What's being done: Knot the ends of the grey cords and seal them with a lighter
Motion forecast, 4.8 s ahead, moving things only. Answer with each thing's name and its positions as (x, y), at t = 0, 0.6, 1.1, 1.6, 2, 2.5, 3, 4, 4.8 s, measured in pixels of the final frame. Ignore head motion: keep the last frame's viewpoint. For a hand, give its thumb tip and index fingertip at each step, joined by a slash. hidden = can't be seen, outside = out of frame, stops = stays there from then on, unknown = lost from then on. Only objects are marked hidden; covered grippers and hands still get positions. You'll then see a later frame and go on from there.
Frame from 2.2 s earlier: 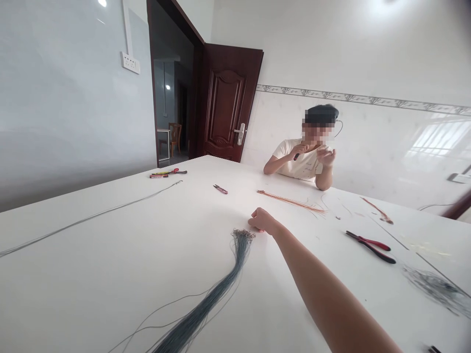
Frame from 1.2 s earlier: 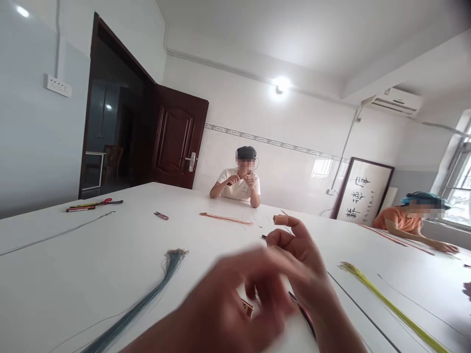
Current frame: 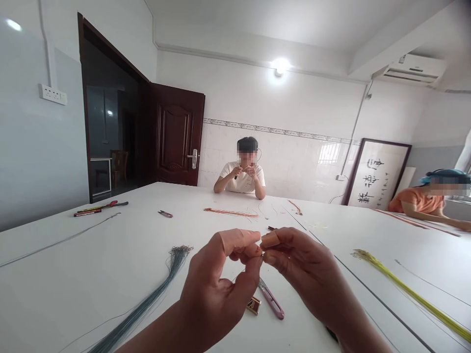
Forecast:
gold and dark striped lighter: (252, 305) (252, 305) (252, 305) (252, 305) (252, 305) (252, 305) (252, 305) (252, 305) (292, 237)
thin grey cord with metal hook: (263, 255) (256, 243) (263, 253) (260, 248) (265, 252) (260, 255) (258, 250) (252, 233) (251, 237)
left hand: (254, 259)/(256, 245) (259, 242)/(238, 221) (264, 250)/(245, 226) (262, 245)/(243, 223) (266, 250)/(250, 227) (254, 258)/(246, 228) (258, 250)/(239, 222) (254, 240)/(237, 213) (254, 239)/(235, 217)
right hand: (264, 254)/(262, 250) (266, 252)/(271, 226) (274, 263)/(277, 228) (272, 256)/(275, 230) (275, 260)/(274, 244) (267, 260)/(273, 226) (266, 259)/(273, 228) (257, 269)/(258, 268) (270, 240)/(268, 233)

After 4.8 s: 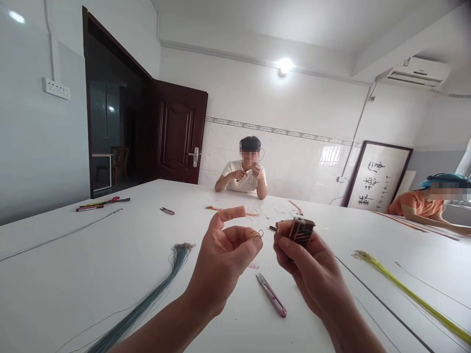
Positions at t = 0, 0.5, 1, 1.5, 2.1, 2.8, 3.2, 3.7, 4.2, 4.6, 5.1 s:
gold and dark striped lighter: (300, 234) (307, 246) (309, 247) (310, 248) (274, 262) (273, 267) (273, 267) (273, 266) (273, 266) (272, 266) (305, 250)
thin grey cord with metal hook: (260, 233) (270, 250) (269, 247) (269, 248) (254, 234) (261, 239) (262, 239) (262, 240) (261, 241) (262, 241) (254, 231)
left hand: (263, 235)/(243, 214) (273, 251)/(253, 225) (266, 250)/(248, 221) (263, 252)/(252, 223) (253, 240)/(231, 212) (258, 246)/(240, 218) (258, 247)/(243, 219) (258, 247)/(243, 219) (258, 247)/(243, 220) (257, 248)/(244, 221) (251, 241)/(234, 212)
right hand: (278, 237)/(275, 230) (277, 246)/(283, 231) (278, 240)/(290, 220) (275, 240)/(288, 218) (283, 232)/(260, 253) (275, 237)/(263, 263) (272, 241)/(262, 260) (271, 241)/(264, 262) (270, 241)/(264, 262) (270, 240)/(264, 264) (268, 242)/(275, 235)

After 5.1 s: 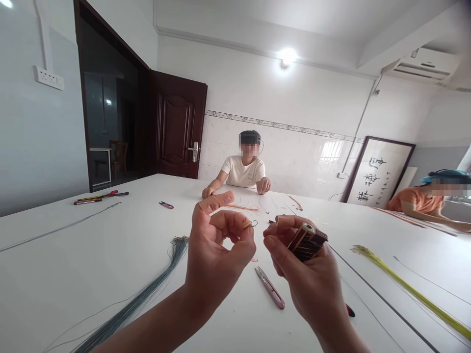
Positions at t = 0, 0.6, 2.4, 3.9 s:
gold and dark striped lighter: (307, 243) (307, 239) (260, 279) (260, 279)
thin grey cord with metal hook: (253, 224) (263, 232) (265, 238) (263, 233)
left hand: (250, 234)/(233, 203) (260, 238)/(242, 211) (255, 244)/(258, 211) (260, 235)/(246, 210)

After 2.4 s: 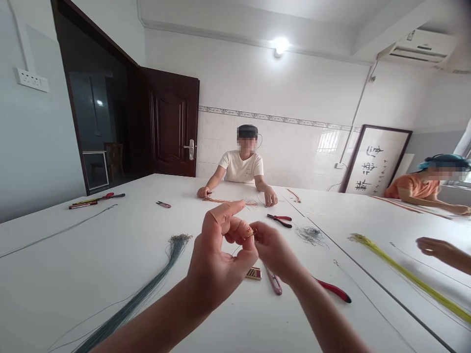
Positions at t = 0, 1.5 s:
left hand: (246, 239)/(244, 206) (249, 230)/(235, 205)

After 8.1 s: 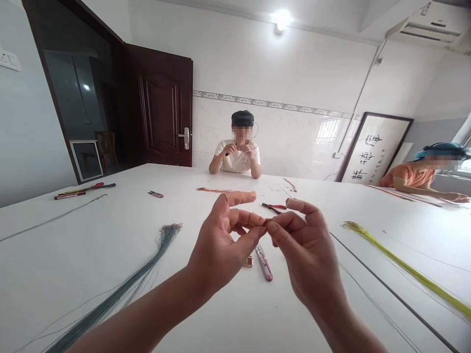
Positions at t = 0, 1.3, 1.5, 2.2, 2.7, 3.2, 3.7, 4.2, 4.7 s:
gold and dark striped lighter: (249, 261) (249, 261) (249, 261) (249, 261) (249, 261) (226, 263) (281, 232) hidden hidden
thin grey cord with metal hook: (265, 225) (263, 230) (264, 234) (252, 216) (243, 206) (243, 207) (254, 220) (267, 234) (269, 235)
left hand: (262, 228)/(253, 201) (256, 238)/(250, 199) (258, 240)/(253, 202) (248, 224)/(236, 189) (240, 215)/(223, 182) (239, 214)/(222, 184) (250, 227)/(234, 194) (261, 241)/(252, 204) (268, 241)/(249, 205)
right hand: (273, 223)/(289, 208) (269, 236)/(279, 220) (268, 238)/(276, 222) (282, 222)/(275, 217) (271, 254)/(275, 250) (240, 268)/(226, 261) (274, 223)/(270, 215) (273, 233)/(280, 221) (274, 235)/(283, 218)

